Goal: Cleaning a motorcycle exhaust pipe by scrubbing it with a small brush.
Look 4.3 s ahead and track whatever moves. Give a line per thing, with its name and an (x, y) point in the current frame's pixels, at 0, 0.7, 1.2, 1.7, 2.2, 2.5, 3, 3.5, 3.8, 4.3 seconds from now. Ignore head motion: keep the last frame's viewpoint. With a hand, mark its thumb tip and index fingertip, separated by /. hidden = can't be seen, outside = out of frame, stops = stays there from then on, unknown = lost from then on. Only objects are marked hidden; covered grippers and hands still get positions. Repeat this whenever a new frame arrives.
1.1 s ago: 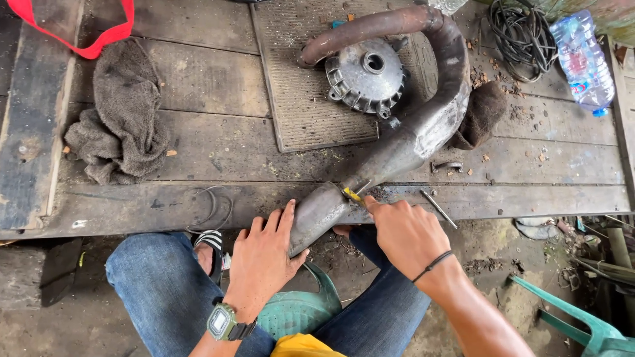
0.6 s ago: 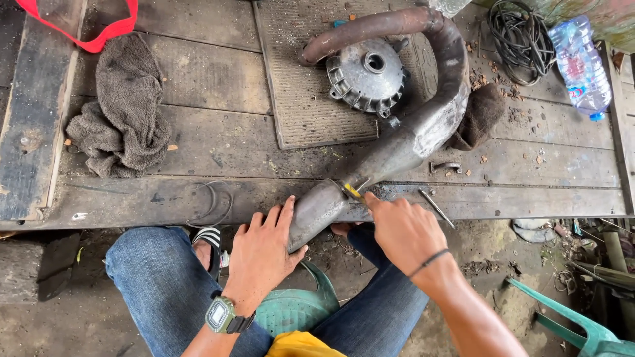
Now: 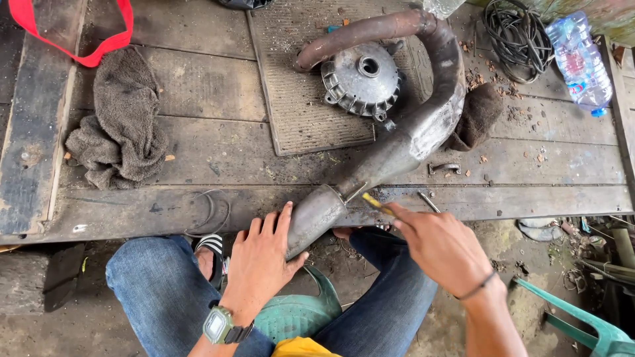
small yellow brush: (388, 211) (429, 223) (432, 212) (376, 190) (364, 200) (370, 200) (363, 195) (348, 190) (362, 203) (344, 218)
left hand: (308, 253)/(291, 204) (340, 216)/(339, 196) (331, 232)/(304, 189) (326, 234)/(300, 193) (327, 233)/(300, 193) (328, 233)/(300, 192) (326, 234)/(300, 193) (332, 234)/(299, 194) (328, 233)/(300, 192) (327, 234)/(300, 194)
right hand: (400, 228)/(390, 210) (422, 242)/(418, 207) (427, 210)/(431, 198) (427, 202)/(394, 213) (399, 234)/(361, 232) (401, 224)/(386, 237) (389, 220)/(371, 231) (371, 210)/(360, 224) (387, 236)/(370, 243) (346, 253)/(343, 260)

